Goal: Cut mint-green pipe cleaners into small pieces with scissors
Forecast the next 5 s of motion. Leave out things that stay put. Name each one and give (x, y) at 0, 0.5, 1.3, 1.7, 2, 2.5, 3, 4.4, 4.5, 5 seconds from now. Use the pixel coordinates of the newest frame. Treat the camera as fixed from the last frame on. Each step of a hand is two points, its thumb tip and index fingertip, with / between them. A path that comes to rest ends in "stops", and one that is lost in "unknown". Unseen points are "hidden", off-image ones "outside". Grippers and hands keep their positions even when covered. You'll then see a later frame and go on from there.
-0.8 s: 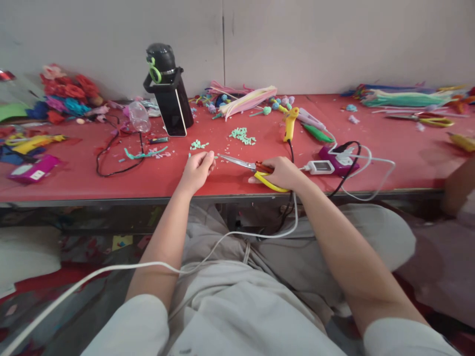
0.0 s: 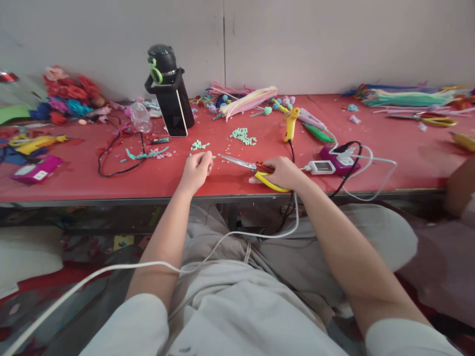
yellow and red handled scissors: (253, 167) (253, 168) (255, 166) (253, 167) (252, 167) (251, 169) (249, 170) (258, 141) (256, 140) (263, 137)
short thin pale pipe cleaner: (214, 156) (215, 157) (207, 147) (191, 143) (195, 132) (229, 137) (231, 139) (234, 160) (234, 161) (239, 160)
left hand: (166, 142)/(160, 161) (167, 142)/(163, 161) (156, 140)/(157, 156) (139, 132)/(138, 142) (142, 120)/(139, 133) (173, 126)/(177, 125) (177, 129)/(177, 128) (193, 153)/(184, 148) (194, 153)/(184, 148) (188, 154)/(185, 159)
right hand: (199, 173)/(223, 170) (199, 173)/(223, 169) (198, 171)/(223, 169) (198, 170)/(220, 169) (197, 170)/(218, 169) (195, 170)/(214, 170) (195, 171)/(212, 170) (189, 152)/(204, 153) (188, 153)/(204, 153) (192, 149)/(207, 151)

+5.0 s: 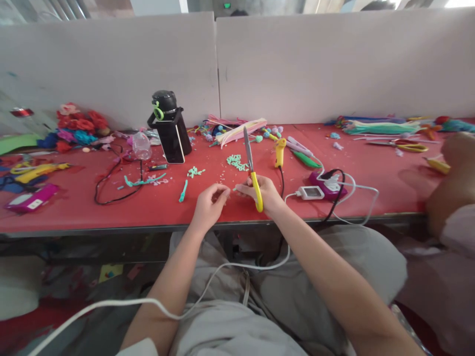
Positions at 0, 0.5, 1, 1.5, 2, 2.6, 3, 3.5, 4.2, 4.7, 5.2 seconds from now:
yellow and red handled scissors: (252, 169) (248, 171) (243, 174) (246, 179) (247, 192) (244, 195) stops
short thin pale pipe cleaner: (232, 190) (232, 191) (229, 190) (218, 186) (209, 183) stops
left hand: (183, 184)/(181, 188) (188, 185)/(183, 189) (183, 185)/(182, 192) (167, 179)/(169, 189) (159, 176)/(159, 188) (161, 175)/(159, 187) stops
right hand: (187, 180)/(201, 180) (184, 182)/(199, 181) (181, 186)/(197, 183) (187, 183)/(210, 187) (194, 199)/(217, 196) stops

